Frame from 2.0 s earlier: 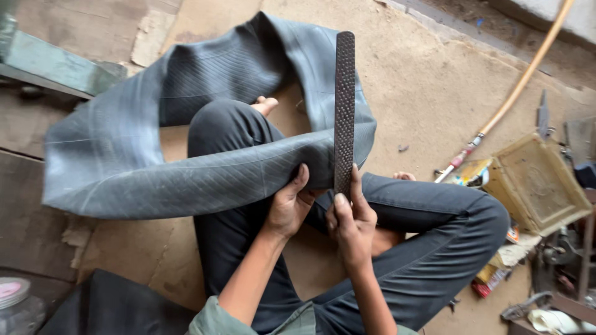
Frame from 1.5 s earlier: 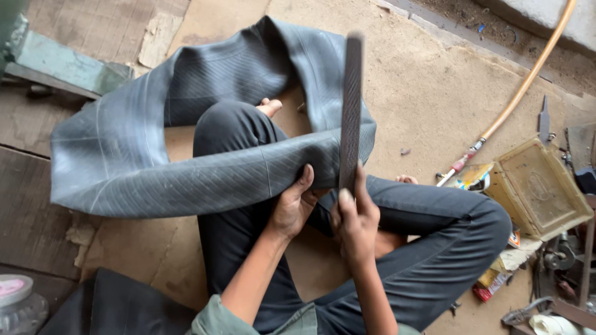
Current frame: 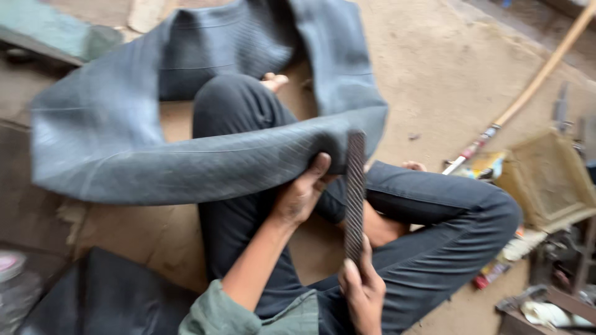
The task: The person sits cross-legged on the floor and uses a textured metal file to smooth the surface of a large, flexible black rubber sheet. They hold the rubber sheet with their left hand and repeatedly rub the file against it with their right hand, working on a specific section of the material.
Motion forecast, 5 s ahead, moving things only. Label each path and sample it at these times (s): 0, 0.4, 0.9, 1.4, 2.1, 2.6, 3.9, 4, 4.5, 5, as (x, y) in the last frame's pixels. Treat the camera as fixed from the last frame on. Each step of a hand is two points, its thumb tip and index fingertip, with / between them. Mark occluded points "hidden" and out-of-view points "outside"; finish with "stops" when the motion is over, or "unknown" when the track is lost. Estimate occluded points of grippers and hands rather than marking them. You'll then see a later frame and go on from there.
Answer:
textured metal file: (355, 203) (355, 149) (371, 131) (372, 106) (362, 152) (380, 131) (351, 173) (358, 133) (359, 151) (356, 169)
right hand: (347, 258)/(362, 228) (345, 219)/(357, 189) (353, 206)/(366, 178) (355, 190)/(370, 159) (350, 216)/(364, 184) (359, 201)/(374, 169) (350, 227)/(365, 195) (349, 201)/(363, 171) (354, 215)/(366, 183) (348, 228)/(357, 200)

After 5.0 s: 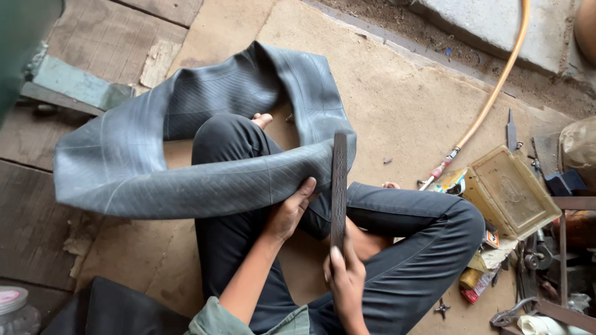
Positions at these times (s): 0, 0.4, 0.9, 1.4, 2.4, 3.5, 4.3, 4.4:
textured metal file: (339, 196) (355, 170) (347, 158) (345, 145) (334, 150) (342, 145) (360, 160) (346, 210)
right hand: (335, 249)/(342, 224) (339, 226)/(355, 201) (331, 220)/(347, 193) (335, 210)/(351, 184) (333, 211)/(348, 183) (333, 207)/(347, 181) (346, 224)/(360, 198) (339, 259)/(353, 230)

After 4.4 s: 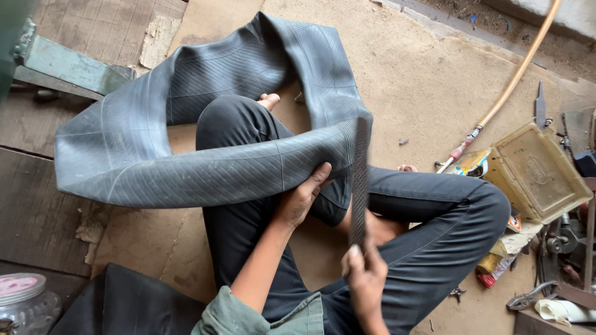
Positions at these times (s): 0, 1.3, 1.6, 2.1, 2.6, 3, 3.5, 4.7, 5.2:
textured metal file: (359, 188) (356, 119) (361, 154) (366, 148) (369, 133) (369, 119) (361, 132) (365, 108) (360, 103)
left hand: (326, 166)/(331, 153) (327, 161)/(331, 150) (328, 158)/(331, 146) (328, 162)/(329, 148) (327, 164)/(329, 151) (330, 169)/(333, 156) (330, 166)/(331, 151) (336, 169)/(339, 165) (334, 170)/(336, 156)
right hand: (352, 240)/(367, 209) (350, 188)/(364, 156) (354, 215)/(369, 184) (356, 215)/(371, 182) (359, 203)/(374, 168) (356, 188)/(374, 157) (350, 198)/(366, 166) (356, 180)/(367, 153) (351, 177)/(362, 150)

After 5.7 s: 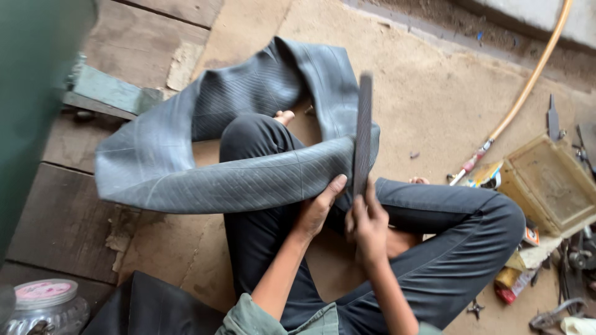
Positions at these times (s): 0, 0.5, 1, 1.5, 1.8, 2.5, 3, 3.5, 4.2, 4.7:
textured metal file: (362, 140) (367, 159) (358, 193) (357, 202) (368, 133) (383, 175) (378, 155) (379, 138) (362, 200) (371, 179)
black rubber inner tube: (249, 185) (252, 185) (249, 185) (249, 184) (242, 174) (249, 176) (251, 183) (250, 181) (247, 179) (247, 174)
right hand: (357, 204)/(366, 179) (359, 214)/(365, 190) (353, 245)/(360, 220) (352, 250)/(359, 224) (365, 187)/(373, 163) (375, 226)/(383, 198) (370, 211)/(379, 187) (370, 194)/(381, 168) (359, 245)/(369, 215) (362, 232)/(372, 203)

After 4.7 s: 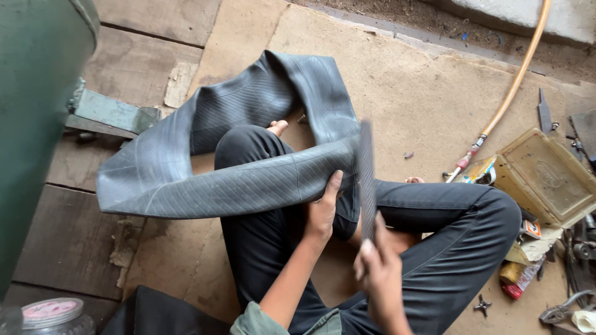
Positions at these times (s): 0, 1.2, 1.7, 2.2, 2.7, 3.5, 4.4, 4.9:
textured metal file: (367, 186) (356, 202) (364, 182) (360, 155) (367, 144) (356, 184) (377, 145) (364, 133)
black rubber inner tube: (247, 188) (246, 196) (247, 196) (243, 201) (248, 196) (246, 193) (251, 198) (250, 193)
left hand: (340, 176)/(338, 165) (341, 182)/(339, 176) (341, 186)/(337, 176) (340, 186)/(338, 176) (345, 186)/(344, 177) (344, 184)/(347, 177) (341, 184)/(346, 178) (340, 185)/(342, 174)
right hand: (361, 239)/(370, 209) (351, 252)/(366, 219) (359, 237)/(373, 206) (353, 214)/(369, 184) (359, 205)/(378, 174) (351, 236)/(364, 203) (370, 196)/(382, 166) (365, 198)/(372, 173)

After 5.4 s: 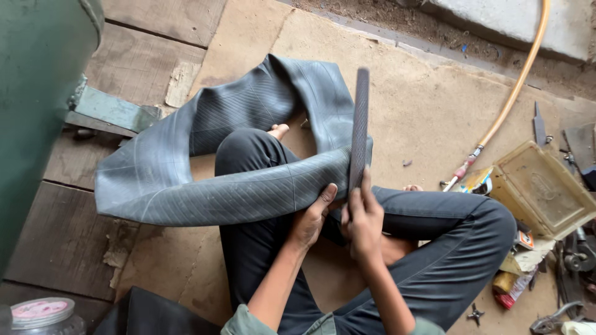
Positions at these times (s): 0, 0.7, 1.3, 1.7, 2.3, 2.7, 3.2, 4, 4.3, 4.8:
textured metal file: (359, 135) (357, 138) (355, 160) (351, 135) (355, 164) (360, 217) (347, 145) (358, 192) (337, 159) (347, 198)
black rubber inner tube: (244, 196) (238, 204) (240, 200) (245, 198) (247, 201) (235, 200) (240, 197) (227, 204) (237, 198) (236, 202)
right hand: (355, 198)/(363, 175) (352, 201)/(358, 177) (355, 220)/(361, 195) (353, 200)/(359, 175) (354, 220)/(361, 196) (361, 266)/(362, 239) (352, 203)/(358, 178) (357, 248)/(363, 220) (344, 219)/(349, 192) (351, 250)/(359, 224)

